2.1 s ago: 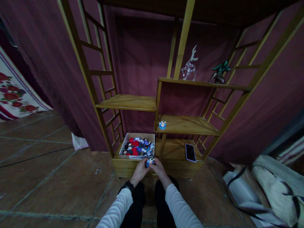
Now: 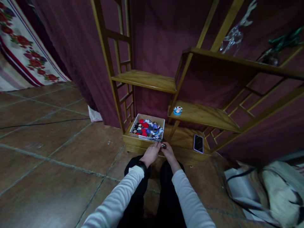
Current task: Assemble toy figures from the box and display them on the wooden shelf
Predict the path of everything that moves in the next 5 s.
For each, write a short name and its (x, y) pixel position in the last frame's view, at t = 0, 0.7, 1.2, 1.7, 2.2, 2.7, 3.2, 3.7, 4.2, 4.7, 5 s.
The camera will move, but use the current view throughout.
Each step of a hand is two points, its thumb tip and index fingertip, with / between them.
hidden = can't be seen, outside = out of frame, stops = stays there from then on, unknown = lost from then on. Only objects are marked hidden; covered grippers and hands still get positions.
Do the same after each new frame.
left hand: (157, 151)/(162, 146) (159, 150)/(163, 143) (160, 149)/(163, 141) (160, 150)/(164, 142) (161, 150)/(163, 143) (159, 150)/(164, 142) (160, 150)/(163, 143) (159, 146)/(158, 140) (157, 142)/(160, 146) (156, 141)/(159, 145) (158, 145)/(158, 142)

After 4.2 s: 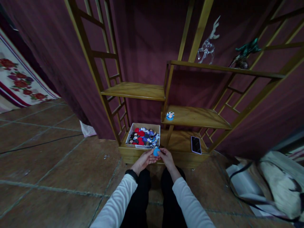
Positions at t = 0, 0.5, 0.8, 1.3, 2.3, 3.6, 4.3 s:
small toy figure with round blue base: (156, 152) (156, 152) (155, 150) (157, 151) (180, 107) (168, 109) (168, 109)
left hand: (154, 150)/(158, 154) (153, 149)/(156, 153) (155, 153)/(155, 149) (158, 156)/(157, 150) (157, 153)/(157, 150) stops
right hand: (158, 152)/(158, 151) (159, 152)/(157, 151) (160, 151)/(158, 149) (159, 153)/(158, 150) (179, 107)/(180, 106) (175, 115)/(175, 110) (173, 115)/(172, 110)

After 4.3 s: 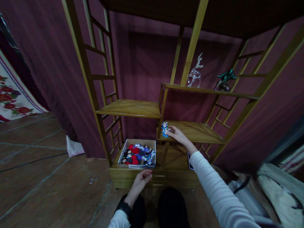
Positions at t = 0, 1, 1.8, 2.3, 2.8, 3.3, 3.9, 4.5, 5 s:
small white and blue toy figure: hidden hidden hidden hidden hidden hidden hidden (136, 147) (127, 147)
left hand: (153, 175)/(153, 173) (153, 175)/(153, 173) (130, 164)/(130, 163) (124, 151)/(122, 149) (118, 148)/(117, 145) (118, 148)/(117, 145) (118, 147)/(116, 145) (135, 146)/(134, 146) (126, 147)/(125, 145)
right hand: (169, 132)/(168, 127) (164, 127)/(164, 124) (157, 162)/(155, 162) (138, 152)/(135, 150) (140, 153)/(138, 149) (132, 154)/(131, 156) (128, 157)/(132, 154) (136, 149)/(139, 148) (150, 148)/(149, 148)

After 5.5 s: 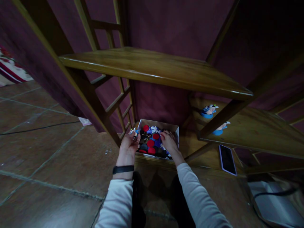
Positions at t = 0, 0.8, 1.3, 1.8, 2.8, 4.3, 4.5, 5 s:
small white and blue toy figure: (134, 133) (139, 131) (161, 138) (165, 138) (166, 136) stops
left hand: (135, 132)/(133, 130) (142, 131)/(139, 130) (164, 138)/(161, 133) (167, 142)/(166, 135) (167, 141)/(164, 135) (167, 139)/(164, 138) stops
right hand: (163, 137)/(159, 135) (153, 138)/(152, 136) (166, 141)/(165, 138) (167, 139)/(166, 138) (171, 136)/(170, 133) (169, 136)/(170, 135) stops

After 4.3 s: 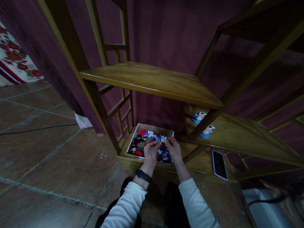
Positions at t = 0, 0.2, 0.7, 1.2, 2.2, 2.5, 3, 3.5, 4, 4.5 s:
left hand: (162, 142)/(159, 142) (162, 143)/(159, 142) (162, 143)/(159, 143) (160, 142)/(157, 141) (159, 142)/(156, 140) (158, 142)/(156, 140) (159, 142)/(157, 141) (159, 141)/(156, 140) (159, 140)/(157, 136) (158, 141)/(156, 138)

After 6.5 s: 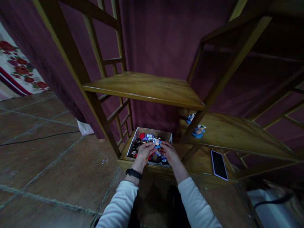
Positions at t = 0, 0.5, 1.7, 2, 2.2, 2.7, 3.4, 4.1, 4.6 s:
small white and blue toy figure: (157, 143) (161, 156) (160, 184) (160, 185) (160, 185) (159, 185) (160, 186) (161, 188) (159, 184)
left hand: (155, 145)/(155, 144) (157, 158)/(156, 156) (157, 186)/(156, 186) (157, 187)/(157, 188) (157, 187)/(156, 188) (157, 187)/(157, 188) (159, 189)/(157, 188) (158, 187)/(158, 184) (155, 186)/(153, 186)
right hand: (160, 144)/(161, 143) (167, 158)/(165, 155) (165, 188)/(165, 182) (165, 188)/(165, 183) (165, 188)/(164, 183) (165, 186)/(164, 182) (165, 189)/(164, 183) (166, 189)/(164, 181) (164, 188)/(164, 184)

